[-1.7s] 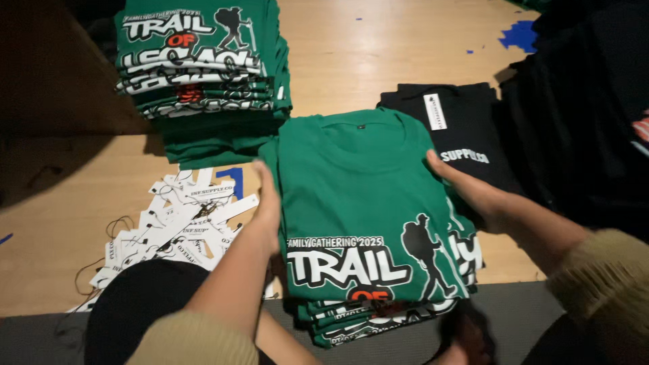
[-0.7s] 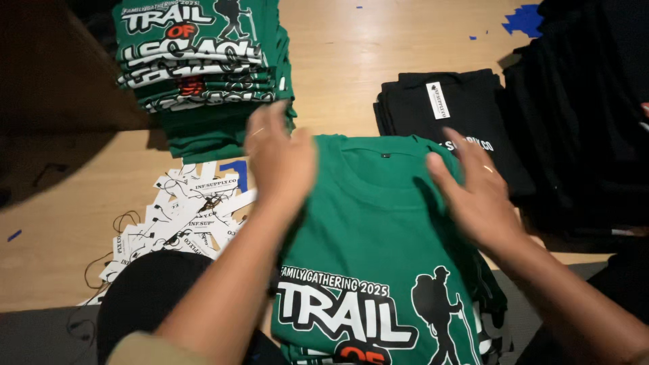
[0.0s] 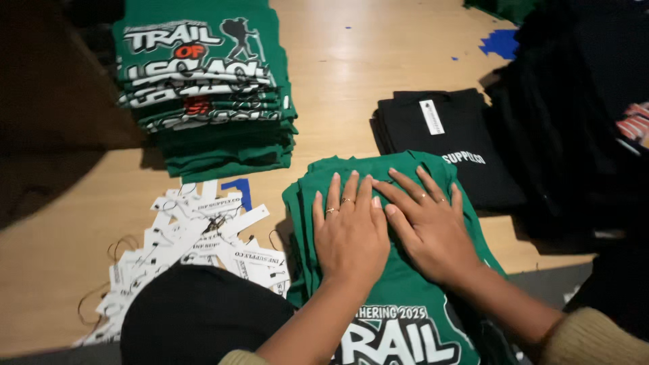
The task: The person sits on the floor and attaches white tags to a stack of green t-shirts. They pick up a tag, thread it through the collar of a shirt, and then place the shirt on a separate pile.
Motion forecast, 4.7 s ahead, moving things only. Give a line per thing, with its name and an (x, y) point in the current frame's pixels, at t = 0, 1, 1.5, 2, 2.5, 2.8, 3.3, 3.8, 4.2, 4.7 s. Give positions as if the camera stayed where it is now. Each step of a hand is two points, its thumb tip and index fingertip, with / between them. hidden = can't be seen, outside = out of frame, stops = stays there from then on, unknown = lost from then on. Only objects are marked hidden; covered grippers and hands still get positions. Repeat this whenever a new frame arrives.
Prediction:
left hand: (376, 203)/(370, 179) (371, 204)/(367, 179) (370, 201)/(365, 175) (372, 207)/(369, 178) (391, 219)/(382, 186) (389, 218)/(382, 186) (390, 219)/(381, 188) (391, 223)/(378, 192) (385, 228)/(367, 195) (384, 180)/(378, 170)
right hand: (391, 210)/(374, 183) (388, 210)/(375, 186) (384, 205)/(370, 181) (392, 209)/(386, 182) (396, 205)/(386, 181) (400, 204)/(387, 179) (399, 205)/(388, 186) (392, 204)/(379, 183) (395, 208)/(382, 182) (393, 178)/(380, 173)

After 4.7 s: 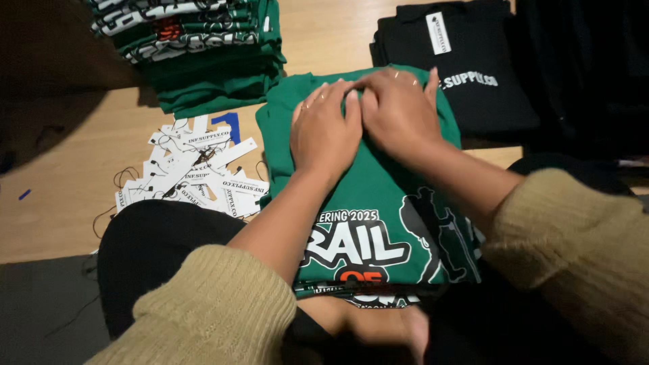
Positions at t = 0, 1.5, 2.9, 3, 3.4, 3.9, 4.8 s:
white hang tag with black string: hidden hidden (250, 200) (255, 189) (272, 143) (278, 145) (278, 146)
left hand: (355, 96)/(352, 86) (250, 187)/(258, 182) (222, 100)/(222, 98) (247, 90)/(247, 89) (346, 74)/(343, 81) (351, 73)/(345, 74) (351, 78)/(350, 77)
right hand: (366, 92)/(355, 90) (363, 83)/(367, 85) (363, 82)/(366, 84) (364, 80)/(367, 81) (375, 80)/(383, 84) (366, 76)/(368, 85) (368, 82)/(367, 83)

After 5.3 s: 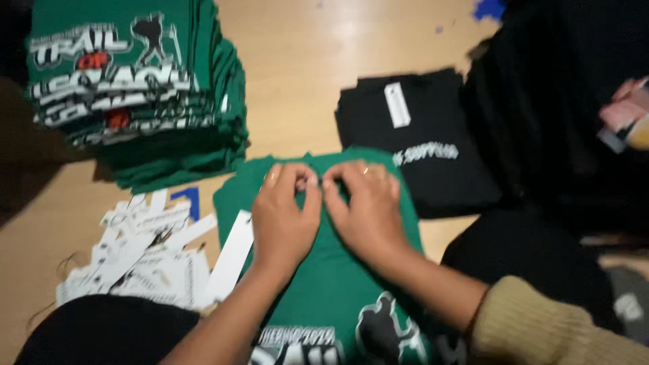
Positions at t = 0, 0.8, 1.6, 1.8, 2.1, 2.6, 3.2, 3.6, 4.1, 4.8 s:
white hang tag with black string: (230, 255) (227, 255) (213, 250) (216, 254) (218, 238) (215, 248) stops
left hand: (311, 184)/(310, 184) (304, 178)/(300, 177) (293, 204)/(293, 205) (304, 201)/(304, 197) (319, 178)/(316, 175) (304, 184)/(298, 187) (308, 186)/(303, 191) stops
right hand: (330, 186)/(329, 184) (322, 177)/(325, 171) (323, 187)/(320, 181) (324, 186)/(322, 180) (325, 183)/(326, 179) (323, 188)/(321, 182) stops

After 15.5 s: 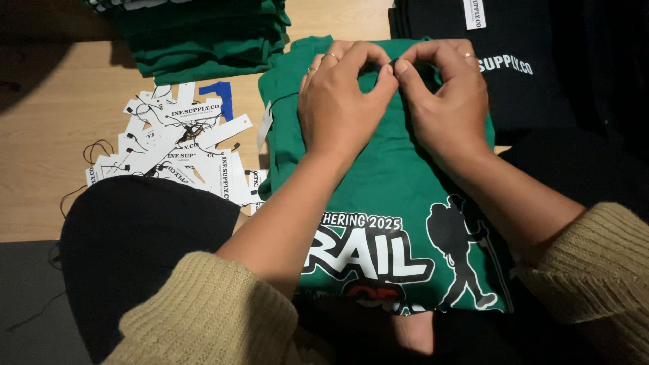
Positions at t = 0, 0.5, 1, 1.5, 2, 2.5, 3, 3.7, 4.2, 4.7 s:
white hang tag with black string: (265, 124) (266, 124) (266, 123) (265, 75) (271, 111) (337, 94) (389, 120) (394, 118) (397, 117) (385, 116)
left hand: (388, 72)/(385, 72) (389, 72)/(382, 75) (385, 72)/(387, 72) (383, 71)/(382, 76) (349, 89)/(352, 47) (365, 103)/(315, 56) (372, 56)/(355, 91) (387, 68)/(378, 96) (385, 81)/(371, 81) (373, 77)/(355, 84)
right hand: (404, 64)/(405, 62) (401, 63)/(401, 64) (408, 66)/(407, 67) (463, 34)/(458, 41) (438, 62)/(436, 70) (443, 79)/(440, 83) (430, 87)/(430, 93) (418, 90)/(419, 89) (415, 87)/(422, 80) (439, 83)/(437, 88)

